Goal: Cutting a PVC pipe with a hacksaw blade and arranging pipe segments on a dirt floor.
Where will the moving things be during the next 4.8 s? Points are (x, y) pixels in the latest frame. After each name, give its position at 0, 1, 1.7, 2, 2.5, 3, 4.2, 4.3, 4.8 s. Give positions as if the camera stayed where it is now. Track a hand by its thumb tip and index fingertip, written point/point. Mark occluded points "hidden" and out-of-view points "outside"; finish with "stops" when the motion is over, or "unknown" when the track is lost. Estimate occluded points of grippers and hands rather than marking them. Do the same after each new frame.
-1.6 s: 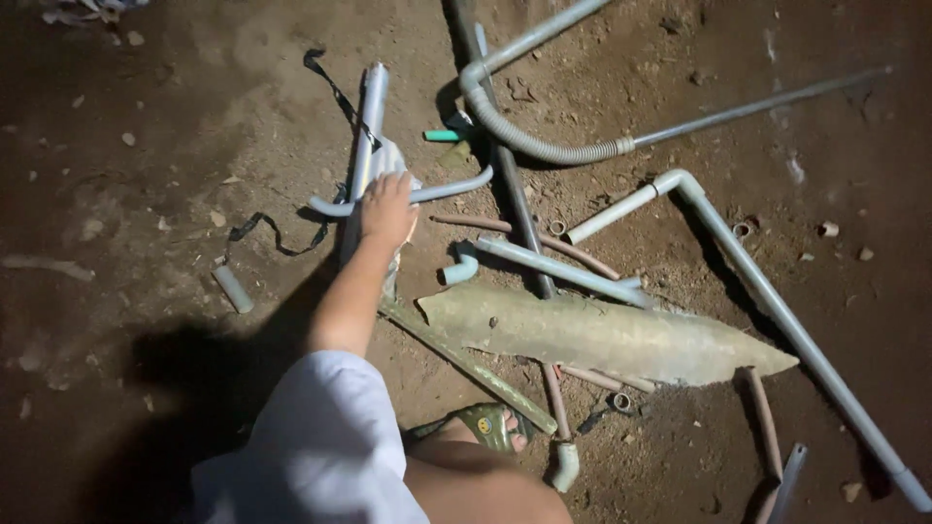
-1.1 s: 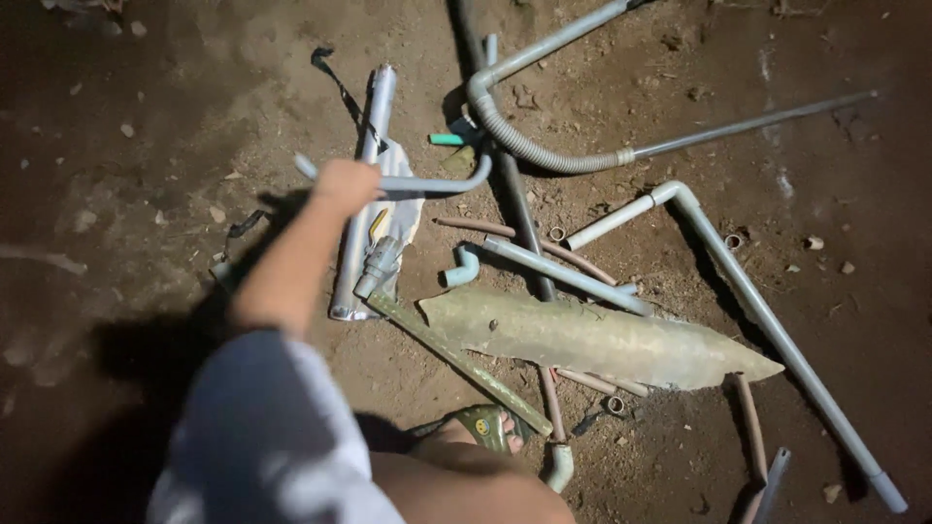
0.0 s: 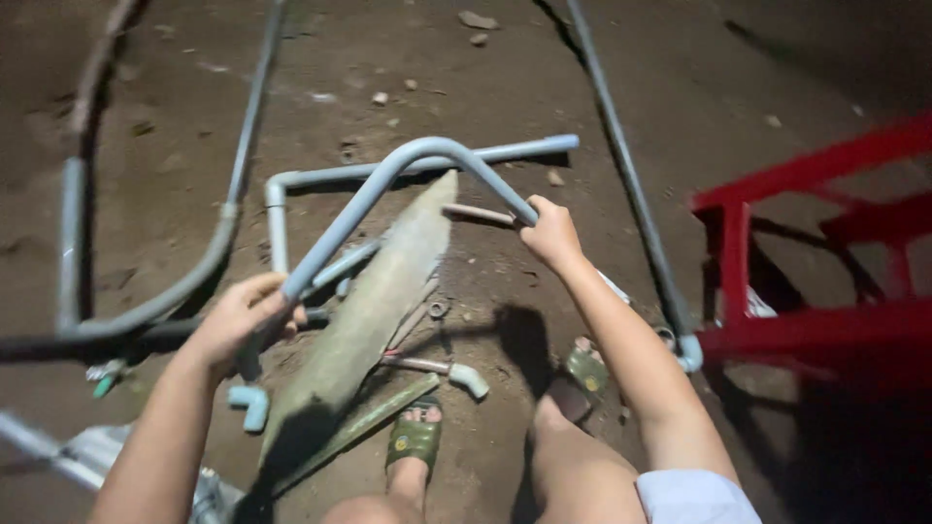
bent blue-gray PVC pipe with hooked end: (371, 189) (642, 168) (644, 162) (612, 190) (624, 186) (677, 198) (655, 192) (655, 190) (658, 210)
left hand: (283, 293)/(296, 289) (372, 271)/(391, 293) (369, 295)/(379, 306) (345, 302)/(355, 312) (266, 332)/(267, 340) (264, 322)/(265, 329) (304, 304)/(303, 310) (307, 302)/(308, 309) (285, 294)/(292, 299)
right hand: (524, 232)/(520, 213) (574, 254)/(578, 270) (594, 265)/(599, 277) (598, 261)/(594, 273) (639, 270)/(634, 279) (656, 309)/(651, 318) (692, 304)/(676, 289) (692, 309)/(683, 298) (739, 293)/(732, 291)

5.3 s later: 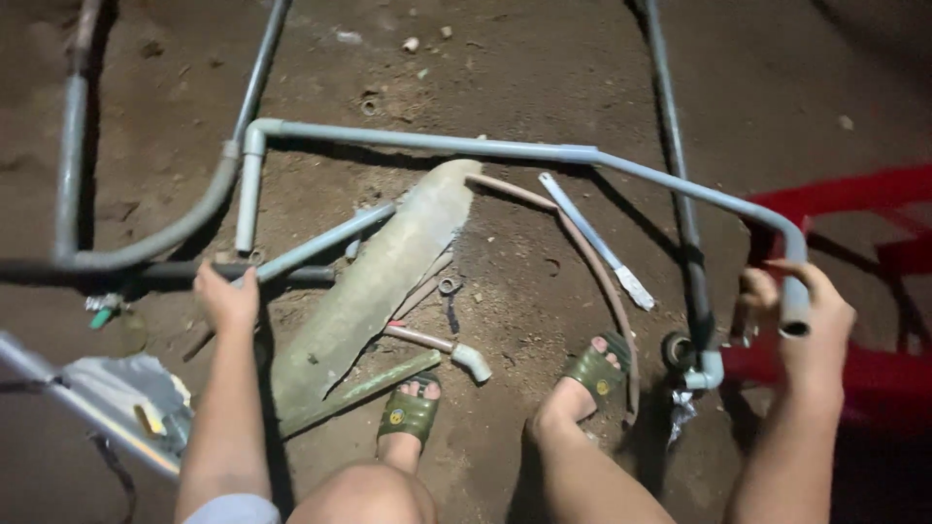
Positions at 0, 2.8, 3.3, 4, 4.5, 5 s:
bent blue-gray PVC pipe with hooked end: (714, 198) (708, 192) (725, 196) (793, 242) outside outside
L-shaped gray PVC pipe with elbow fitting: (379, 137) (341, 294) (320, 279) (223, 209) (346, 168) (333, 118)
right hand: (753, 289)/(779, 270) (795, 163)/(795, 156) (814, 176)/(812, 169) (824, 189)/(890, 116) (676, 99)/outside (762, 102)/(777, 13)

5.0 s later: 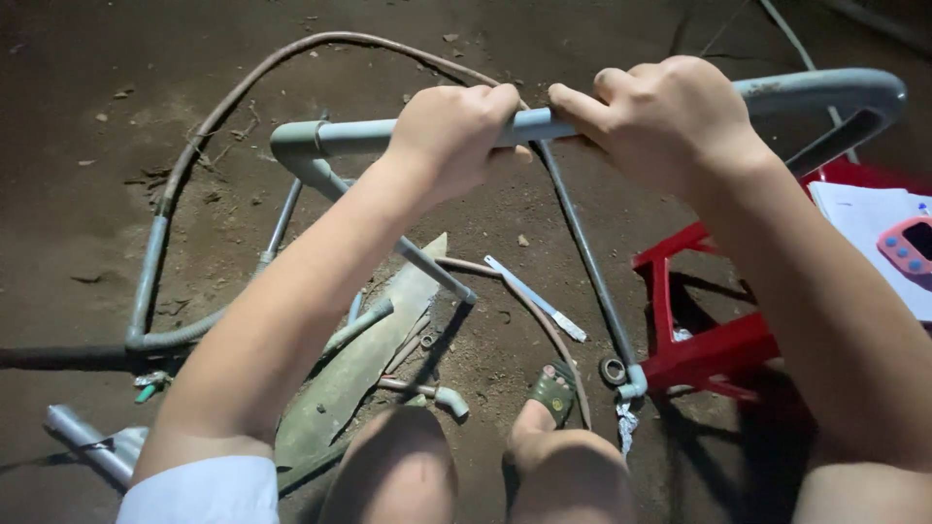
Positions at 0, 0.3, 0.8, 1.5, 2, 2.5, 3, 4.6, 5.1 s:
bent blue-gray PVC pipe with hooked end: (852, 131) (836, 162) (823, 158) (648, 193) (642, 192) (644, 187) (558, 91) (191, 200) (162, 214)
L-shaped gray PVC pipe with elbow fitting: (349, 196) (363, 185) (373, 185) (394, 171) (392, 170) (394, 170) (348, 198) (297, 278) (297, 264)
left hand: (507, 147)/(496, 116) (526, 123)/(521, 108) (531, 87)/(526, 84) (564, 58)/(570, 63) (550, 71)/(559, 57) (544, 62)/(539, 53) (439, 77)/(432, 48) (211, 260)/(211, 279) (209, 274)/(212, 290)
right hand: (574, 121)/(562, 80) (574, 98)/(586, 99) (857, 86)/(879, 75) (619, 96)/(628, 101) (616, 83)/(619, 85) (620, 92)/(623, 92) (598, 205)/(624, 140) unknown

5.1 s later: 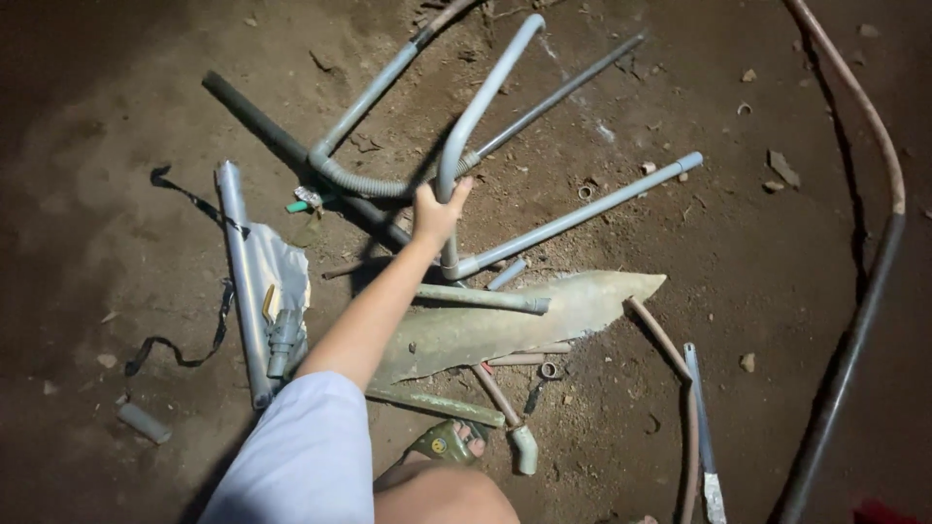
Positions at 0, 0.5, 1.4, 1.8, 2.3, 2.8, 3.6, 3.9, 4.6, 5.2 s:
bent blue-gray PVC pipe with hooked end: (481, 102) (511, 103) (625, 145) (754, 264) (795, 303) (735, 457) (752, 476) (747, 481) (756, 480) (801, 512)
L-shaped gray PVC pipe with elbow fitting: (542, 233) (560, 230) (595, 246) (615, 252) (619, 268) (605, 260) (602, 251) (592, 251) (580, 254) (581, 257)
left hand: (469, 182)/(457, 196) (465, 163)/(488, 188) (556, 159)/(565, 181) (625, 290)/(625, 300) (565, 331)/(561, 330) (576, 386)/(585, 388) (550, 408)/(564, 394) (546, 410)/(563, 396) (534, 391)/(544, 375) (527, 383)/(543, 368)

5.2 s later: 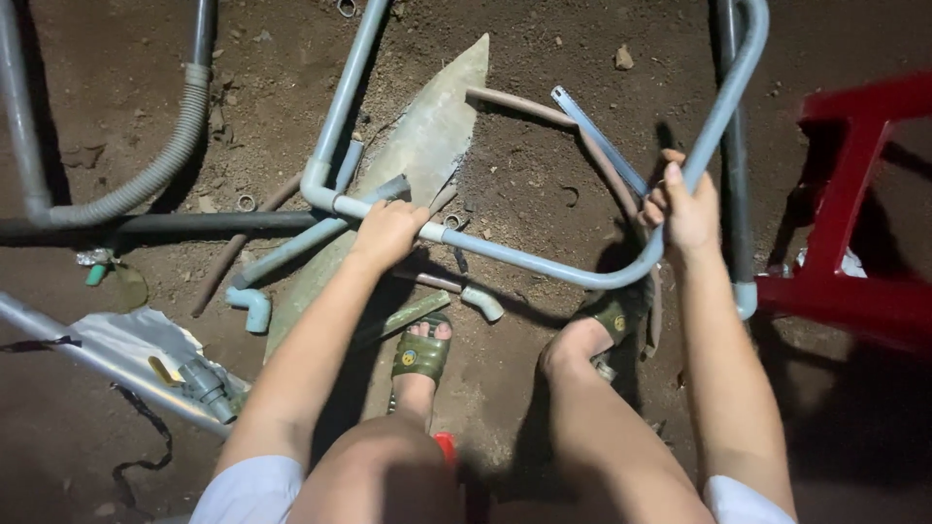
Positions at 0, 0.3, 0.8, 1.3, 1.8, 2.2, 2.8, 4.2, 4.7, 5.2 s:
bent blue-gray PVC pipe with hooked end: (690, 175) (709, 163) (716, 166) (724, 154) (602, 240) (609, 203) (599, 179) (548, 153) (554, 153) (573, 169)
L-shaped gray PVC pipe with elbow fitting: (347, 90) (347, 91) (345, 90) (344, 89) (353, 107) (345, 102) (355, 106) (359, 134) (353, 132) (352, 130)
left hand: (419, 243)/(423, 218) (419, 239)/(423, 218) (411, 226)/(412, 224) (402, 226)/(404, 218) (392, 236)/(402, 209) (405, 233)/(412, 209) (421, 252)/(425, 243) (462, 301)/(438, 274) (462, 296)/(442, 274) (449, 294)/(439, 269)
right hand: (674, 166)/(669, 154) (691, 155)/(689, 141) (695, 160)/(689, 149) (708, 148)/(696, 131) (615, 243)/(597, 234) (573, 204)/(563, 202) (570, 187)/(562, 185) (525, 161)/(532, 162) (532, 155)/(535, 154) (545, 162)/(540, 153)

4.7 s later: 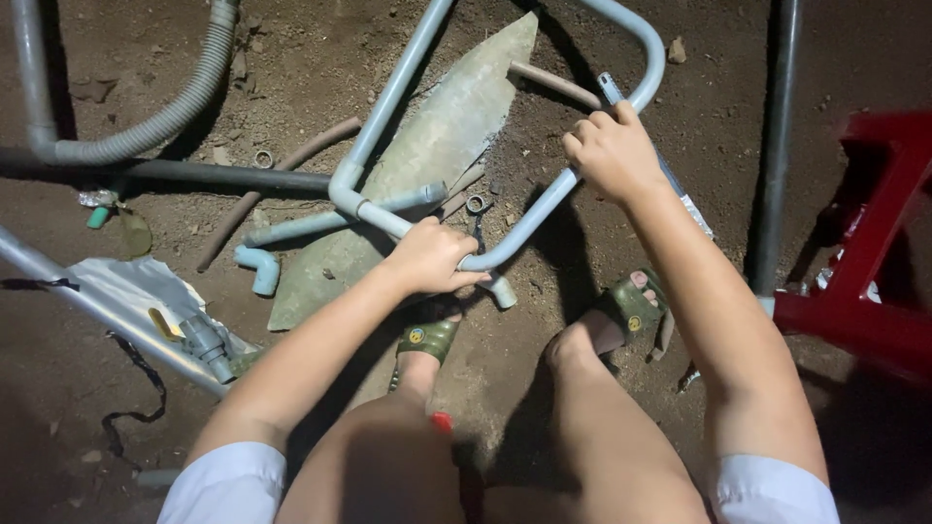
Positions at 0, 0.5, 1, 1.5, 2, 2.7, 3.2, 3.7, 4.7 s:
bent blue-gray PVC pipe with hooked end: (600, 146) (617, 165) (625, 170) (626, 132) (629, 131) outside (89, 10) outside (14, 9)
L-shaped gray PVC pipe with elbow fitting: (392, 93) (390, 91) (386, 86) (374, 113) (377, 110) (356, 85) (342, 79) (365, 20) (332, 21)
left hand: (484, 281)/(465, 256) (466, 276)/(460, 250) (466, 249)/(468, 242) (493, 268)/(488, 257) (493, 257)/(488, 252) (226, 163)/(226, 191) (162, 159)/(163, 184) (137, 161)/(158, 192) (139, 81)/(157, 122)
right hand: (574, 144)/(578, 143) (590, 153)/(586, 143) (603, 155)/(597, 143) (601, 123)/(598, 105) (628, 114)/(626, 83) (652, 185)/(691, 135) (627, 210)/(650, 165) (627, 221)/(644, 178) (645, 241)/(663, 201)

